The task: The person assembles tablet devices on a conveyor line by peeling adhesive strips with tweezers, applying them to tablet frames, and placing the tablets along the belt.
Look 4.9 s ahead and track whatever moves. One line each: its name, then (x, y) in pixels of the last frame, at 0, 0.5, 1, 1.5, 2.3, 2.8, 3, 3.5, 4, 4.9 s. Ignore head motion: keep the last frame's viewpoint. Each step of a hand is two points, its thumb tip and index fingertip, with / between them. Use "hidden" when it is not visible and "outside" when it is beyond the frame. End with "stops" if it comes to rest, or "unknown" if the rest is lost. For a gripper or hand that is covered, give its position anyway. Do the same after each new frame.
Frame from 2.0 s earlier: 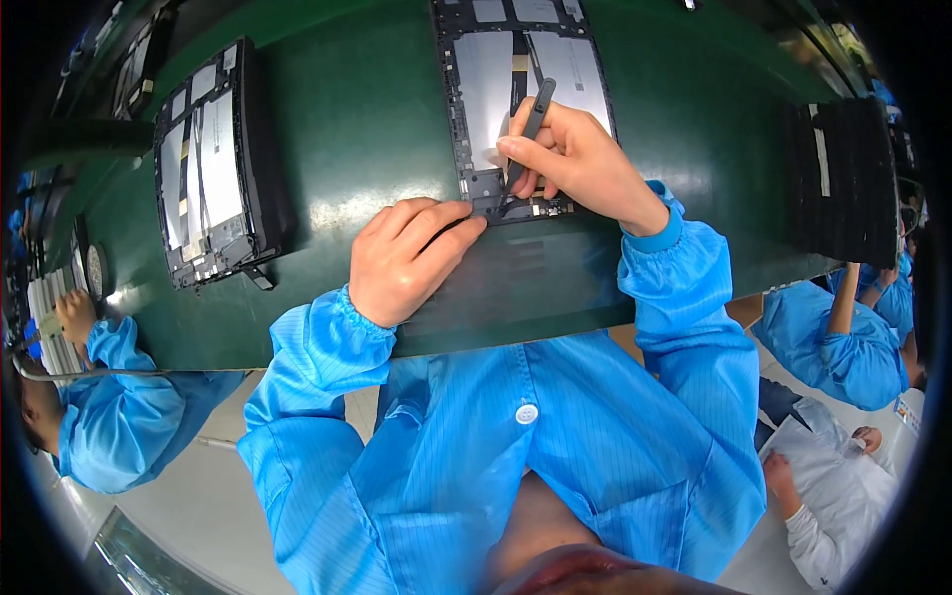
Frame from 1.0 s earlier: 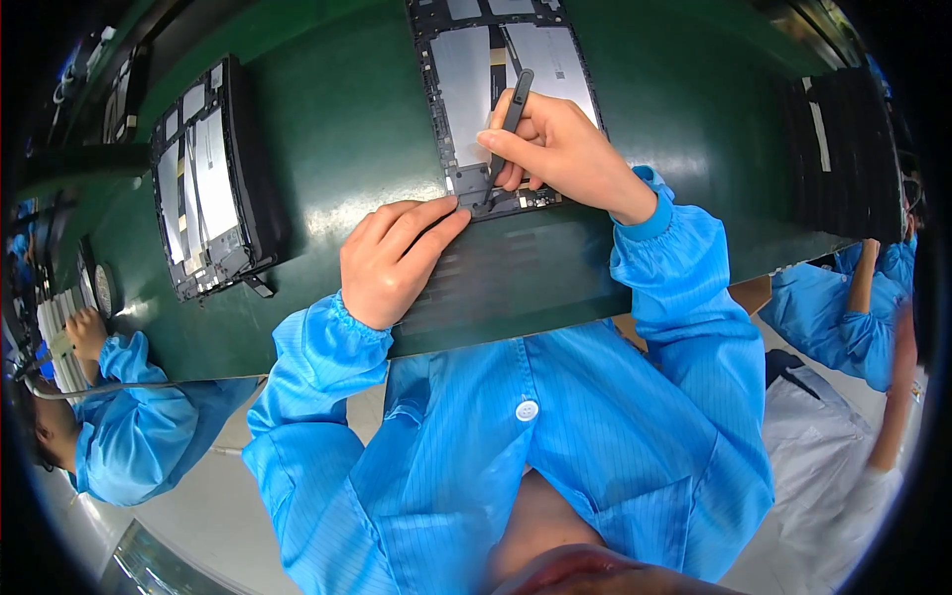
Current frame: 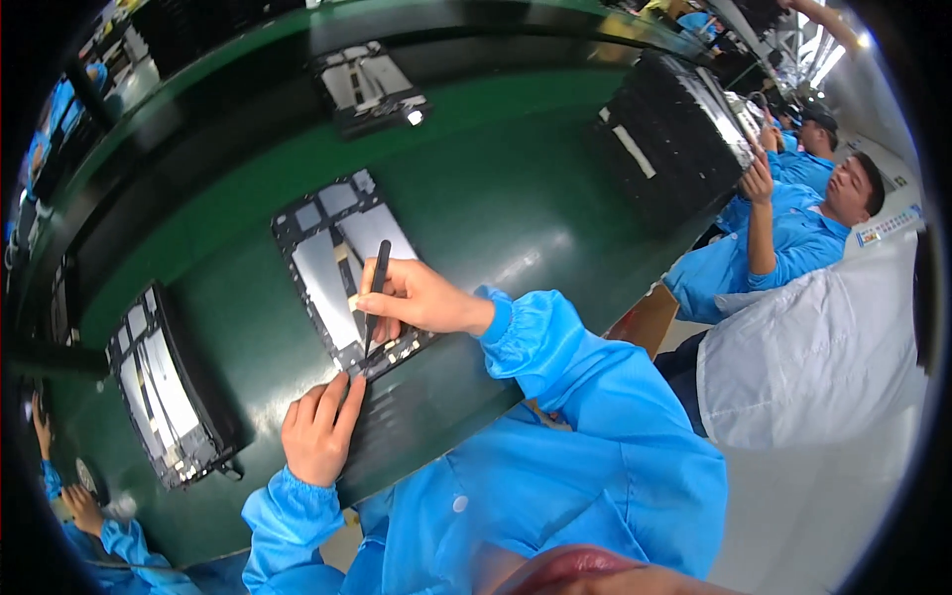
black tweezers: (375, 295) (379, 276) (375, 276) (369, 302) (371, 310) (372, 309) (393, 296) (407, 300) stops
black and silver tablet frame: (353, 271) (361, 268) (353, 279) (333, 294) (332, 296) (327, 297) (321, 298) (329, 298) stops
right hand: (358, 303)/(363, 306) (363, 279)/(368, 287) (356, 288)/(363, 291) (351, 316)/(360, 314) (352, 323)/(363, 320) (355, 323)/(362, 318) (376, 298)/(384, 299) (389, 308)/(396, 305) stops

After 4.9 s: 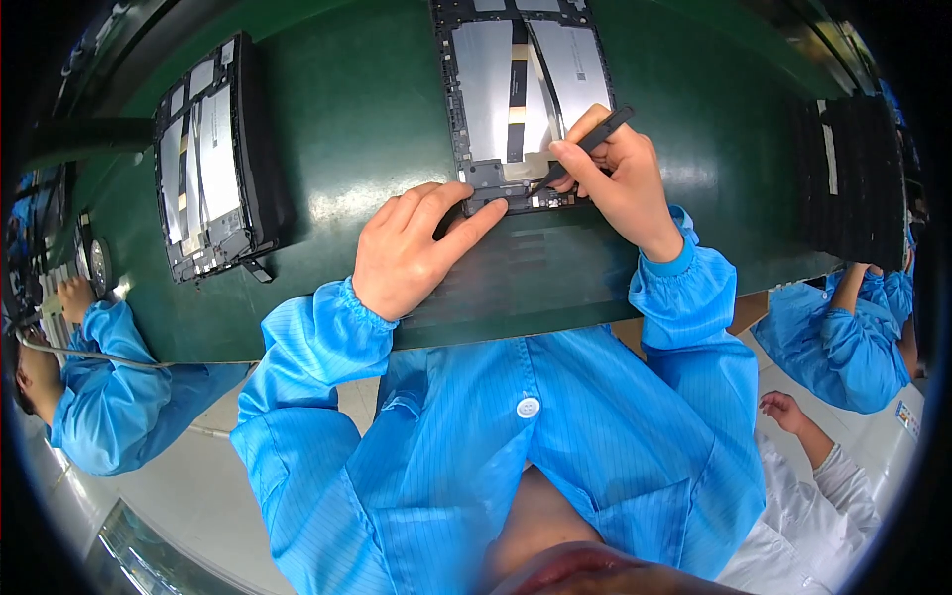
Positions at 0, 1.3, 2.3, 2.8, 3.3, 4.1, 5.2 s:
black tweezers: (579, 152) (601, 145) (581, 120) (621, 96) (657, 157) (545, 182) (542, 184)
black and silver tablet frame: (522, 89) outside (301, 5) stops
black and silver tablet frame: outside outside outside (526, 89) (537, 104) (545, 90) (541, 92)
left hand: (452, 235)/(496, 206) (549, 14)/outside outside (427, 126)/(411, 90) (470, 239)/(450, 159) (491, 217)/(492, 201) (461, 244)/(491, 217)
right hand: (553, 148)/(564, 151) (570, 132)/(558, 110) (554, 107)/(551, 76) (597, 83)/(609, 49) (619, 171)/(633, 119) (514, 208)/(509, 178) (515, 210)/(506, 174)

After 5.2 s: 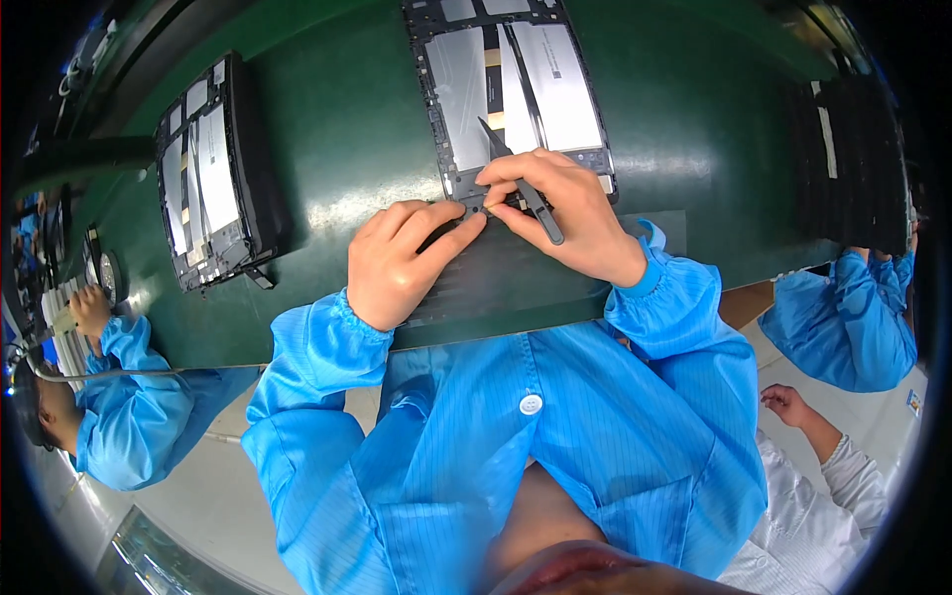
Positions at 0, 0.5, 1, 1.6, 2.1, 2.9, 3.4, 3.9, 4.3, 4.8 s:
black tweezers: (522, 181) (530, 190) (560, 223) (560, 218) (572, 216) (582, 227) (560, 240) (551, 245) (534, 145) (509, 135)
small black adhesive strip: hidden hidden hidden hidden hidden hidden hidden (507, 278) (494, 222) (492, 206)
left hand: (449, 244)/(475, 217) (449, 246)/(481, 214) (450, 243)/(481, 211) (449, 244)/(482, 211) (439, 247)/(473, 220) (455, 276)/(481, 250) (475, 318)/(504, 292) (474, 313)/(505, 291) (456, 263)/(478, 241) (442, 250)/(459, 227)
right hand: (498, 209)/(485, 174) (509, 203)/(492, 169) (533, 224)/(514, 199) (535, 219)/(514, 200) (547, 214)/(527, 194) (554, 231)/(533, 210) (538, 247)/(542, 235) (530, 247)/(540, 235) (508, 148)/(515, 146) (483, 138)/(494, 145)

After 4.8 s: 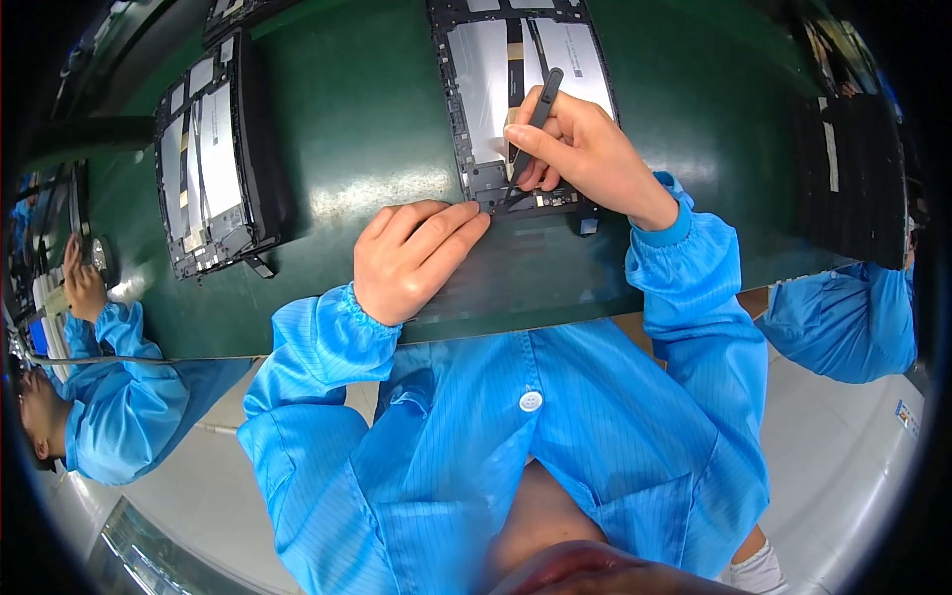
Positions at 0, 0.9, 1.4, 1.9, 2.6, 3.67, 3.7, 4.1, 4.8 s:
black tweezers: (533, 128) (526, 132) (525, 128) (558, 122) (585, 149) (588, 147) (585, 144) (613, 131) (539, 119)
black and silver tablet frame: (524, 86) (519, 89) (521, 86) (515, 89) (525, 89) (529, 89) (531, 80) outside outside
left hand: (456, 242)/(476, 220) (452, 244)/(475, 216) (447, 248)/(472, 215) (450, 248)/(485, 214) (452, 235)/(496, 212) (432, 239)/(491, 214) (433, 233)/(492, 210) (489, 84)/(506, 36) (189, 88)/(165, 74)
right hand: (507, 130)/(516, 138) (499, 136)/(514, 143) (497, 134)/(509, 142) (534, 119)/(537, 121) (564, 150)/(567, 150) (561, 149)/(565, 149) (559, 146)/(562, 145) (589, 120)/(567, 94) (515, 126)/(505, 97)

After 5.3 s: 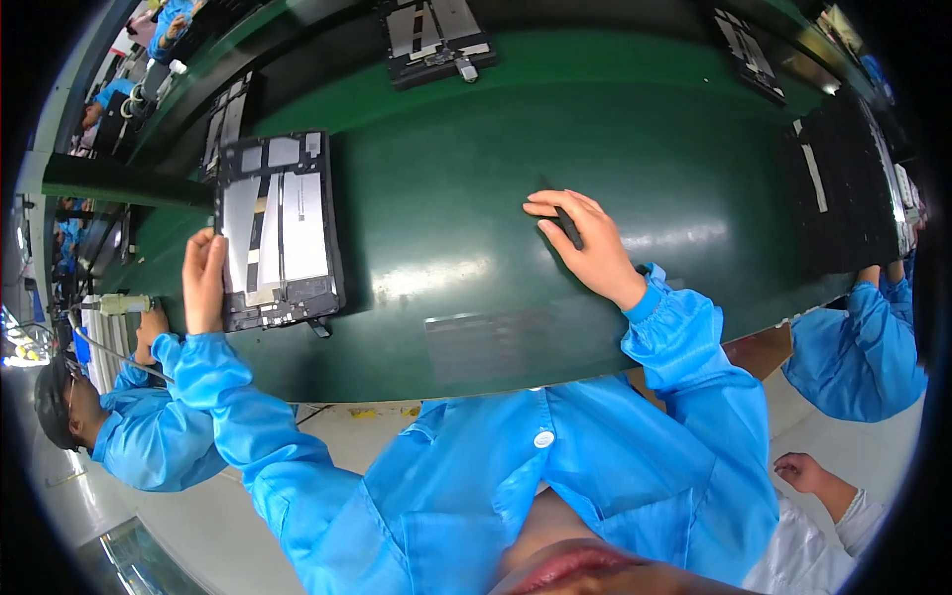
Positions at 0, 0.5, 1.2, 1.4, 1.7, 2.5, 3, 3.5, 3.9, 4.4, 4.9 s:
black tweezers: (564, 220) (625, 183) (638, 193) (595, 243) (567, 258) (560, 256) (552, 257) (550, 262) stops
black and silver tablet frame: (277, 228) (528, 186) (538, 187) stops
left hand: (219, 240)/(220, 230) (461, 208)/(454, 181) (517, 315)/(526, 271) (518, 318)/(538, 297) (526, 314)/(541, 298) (522, 296)/(516, 279) (516, 298)/(510, 290) (491, 316)/(516, 291) stops
right hand: (544, 223)/(537, 198) (595, 183)/(605, 150) (601, 190)/(612, 153) (565, 246)/(559, 225) (556, 271)/(536, 256) (543, 283)/(533, 258) (539, 282)/(525, 259) stops

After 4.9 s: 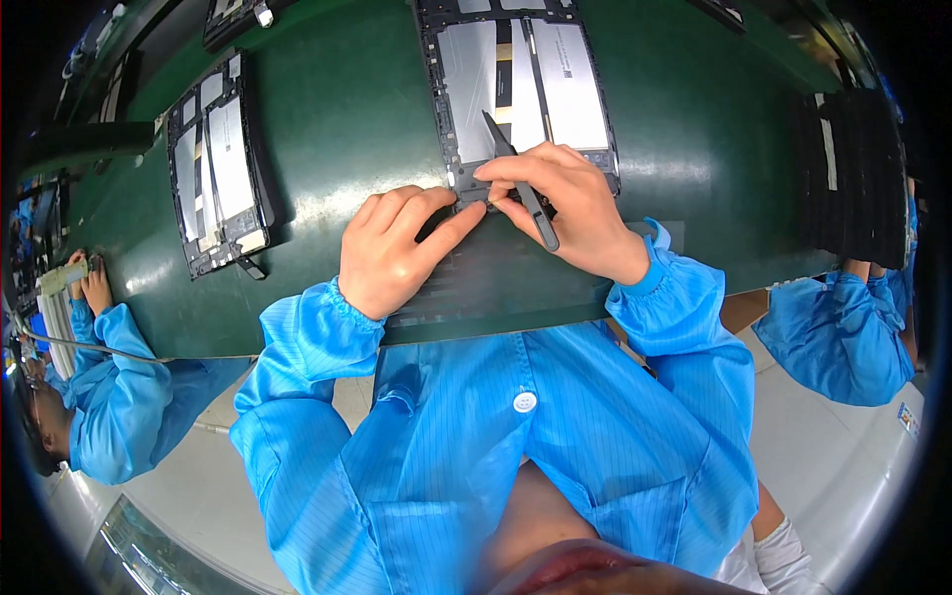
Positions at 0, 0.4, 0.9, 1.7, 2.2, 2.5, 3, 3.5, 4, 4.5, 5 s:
black tweezers: (519, 181) (530, 181) (576, 195) (584, 196) (560, 224) (560, 223) (580, 231) (547, 230) (614, 161) (541, 129) (519, 133)
small black adhesive strip: hidden hidden hidden hidden hidden hidden hidden (505, 263) (541, 213) (507, 208) (507, 206)
left hand: (440, 236)/(478, 208) (444, 235)/(479, 212) (448, 239)/(484, 207) (449, 235)/(484, 208) (442, 233)/(476, 214) (441, 238)/(476, 213) (475, 307)/(507, 277) (475, 305)/(509, 280) (448, 249)/(481, 213) (444, 242)/(468, 213) (445, 240)/(468, 214)
right hand: (501, 205)/(484, 171) (502, 205)/(486, 172) (535, 204)/(515, 172) (558, 196)/(543, 182) (535, 223)/(514, 202) (533, 227)/(513, 200) (559, 234)/(542, 229) (525, 244)/(533, 231) (598, 152)/(591, 154) (513, 133)/(516, 134) (492, 139)/(503, 146)

